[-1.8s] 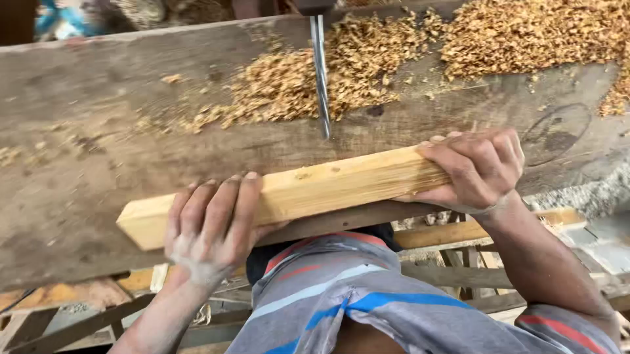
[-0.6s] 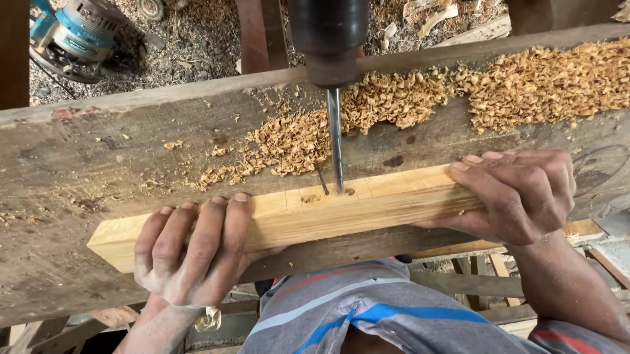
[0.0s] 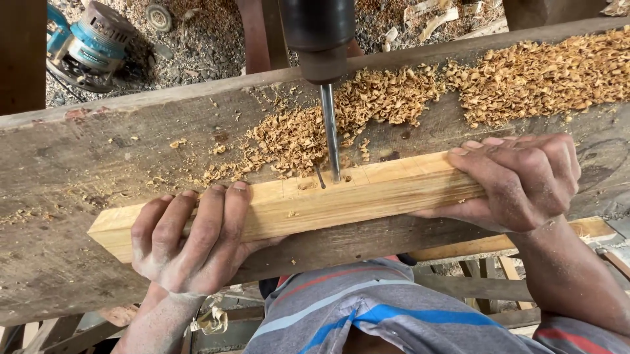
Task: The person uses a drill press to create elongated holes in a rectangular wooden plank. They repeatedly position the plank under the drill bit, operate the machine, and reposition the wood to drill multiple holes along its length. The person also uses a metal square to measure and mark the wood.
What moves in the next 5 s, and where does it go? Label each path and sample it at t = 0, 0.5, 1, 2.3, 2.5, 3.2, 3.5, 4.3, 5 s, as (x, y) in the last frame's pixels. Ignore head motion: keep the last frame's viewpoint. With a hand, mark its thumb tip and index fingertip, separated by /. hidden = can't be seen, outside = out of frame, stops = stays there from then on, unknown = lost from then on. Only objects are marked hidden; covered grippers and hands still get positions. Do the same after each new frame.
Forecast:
light yellow wooden plank: (323, 201) (324, 195) (314, 216) (324, 196) (309, 207) (320, 195) (317, 194) (309, 196) (314, 199)
left hand: (275, 238)/(241, 186) (275, 234)/(239, 179) (261, 252)/(246, 203) (276, 233)/(239, 187) (254, 225)/(242, 192) (271, 231)/(239, 182) (275, 229)/(237, 180) (255, 217)/(231, 183) (272, 233)/(236, 184)
right hand: (408, 214)/(459, 156) (412, 207)/(463, 150) (407, 227)/(446, 183) (419, 208)/(456, 147) (406, 221)/(450, 173) (411, 211)/(459, 153) (414, 207)/(460, 149) (402, 205)/(446, 152) (407, 207)/(450, 153)

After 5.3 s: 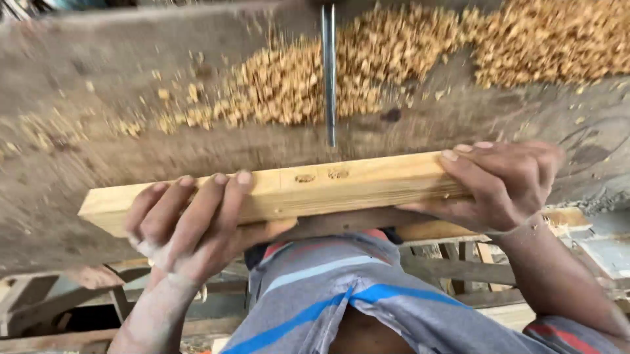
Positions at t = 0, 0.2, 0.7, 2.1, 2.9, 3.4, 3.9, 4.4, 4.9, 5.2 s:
light yellow wooden plank: (315, 190) (319, 232) (317, 233) (313, 162) (316, 157) (317, 151) (302, 167) (316, 161) (312, 159) (320, 161)
left hand: (297, 219)/(242, 179) (283, 258)/(272, 245) (405, 270)/(401, 250) (226, 161)/(231, 141) (222, 158)/(224, 131) (255, 172)/(221, 123) (221, 151)/(228, 140) (222, 134)/(224, 141) (217, 134)/(220, 134) (222, 134)/(235, 140)
right hand: (403, 204)/(451, 161) (464, 212)/(446, 228) (450, 231)/(448, 248) (417, 169)/(434, 127) (394, 176)/(436, 118) (392, 171)/(441, 108) (400, 188)/(435, 136) (396, 187)/(450, 127) (404, 179)/(458, 117) (411, 196)/(457, 130)

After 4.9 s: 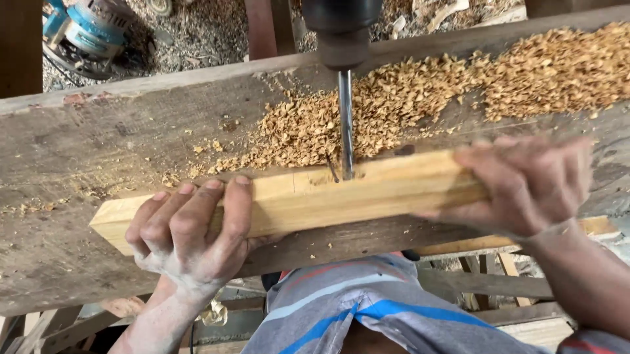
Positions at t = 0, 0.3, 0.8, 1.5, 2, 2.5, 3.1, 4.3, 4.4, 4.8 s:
light yellow wooden plank: (330, 198) (338, 198) (341, 188) (320, 196) (323, 191) (328, 190) (353, 187) (347, 192) (341, 188) (339, 193)
left hand: (240, 180)/(243, 181) (244, 179)/(256, 185) (230, 187)/(250, 175) (220, 182)/(253, 175) (214, 177)/(252, 172) (231, 165)/(244, 172) (244, 192)/(251, 190) (259, 177)/(256, 182) (246, 176)/(260, 171) (257, 169)/(261, 181)
right hand: (420, 208)/(472, 149) (429, 226)/(471, 161) (424, 205)/(479, 137) (439, 205)/(480, 161) (422, 208)/(478, 144) (422, 203)/(469, 140) (428, 203)/(473, 129) (431, 209)/(481, 143) (434, 206)/(485, 140) (437, 206)/(484, 141)

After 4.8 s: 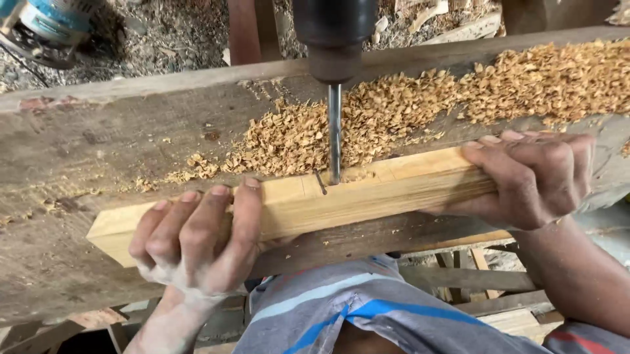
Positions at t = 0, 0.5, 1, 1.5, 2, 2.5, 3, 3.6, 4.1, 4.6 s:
light yellow wooden plank: (333, 199) (342, 200) (328, 205) (325, 253) (326, 241) (330, 251) (325, 245) (325, 240) (323, 243) (323, 249)
left hand: (248, 174)/(253, 187) (291, 239)/(249, 195) (250, 184)/(255, 193) (189, 293)/(217, 243) (254, 332)/(182, 272) (258, 332)/(175, 275) (268, 297)/(187, 253) (268, 287)/(187, 255) (265, 298)/(184, 263) (260, 320)/(180, 269)
right hand: (428, 211)/(475, 148) (440, 203)/(473, 146) (432, 214)/(474, 162) (452, 234)/(410, 243) (410, 221)/(454, 168) (403, 228)/(458, 183) (402, 240)/(441, 195) (400, 231)/(449, 186) (398, 228)/(451, 182) (393, 231)/(448, 187)

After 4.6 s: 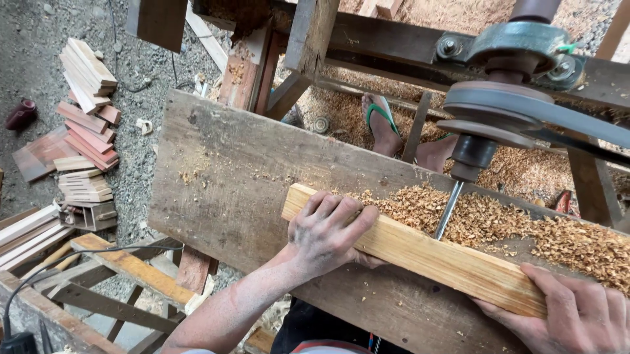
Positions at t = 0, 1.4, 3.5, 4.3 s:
light yellow wooden plank: (431, 259) (433, 256) (504, 271) (439, 251)
right hand: (473, 295)/(526, 270) (481, 286)/(534, 261) (537, 253)/(527, 231) (491, 290)/(533, 259)

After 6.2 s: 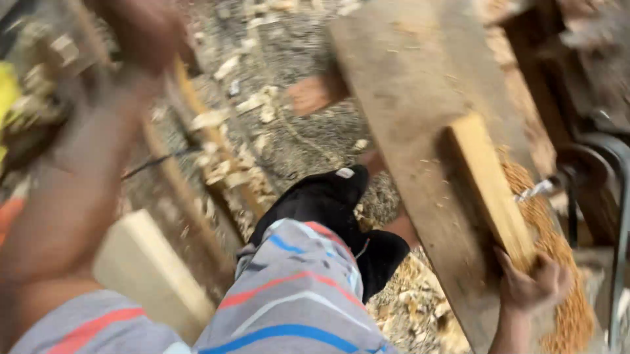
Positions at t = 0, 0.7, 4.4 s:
light yellow wooden plank: (497, 197) (527, 194) (527, 192)
left hand: outside/(138, 3) (521, 166)/(535, 158) (522, 161)/(539, 167)
right hand: (497, 248)/(533, 257) (534, 247)/(562, 247) (538, 243)/(561, 235)

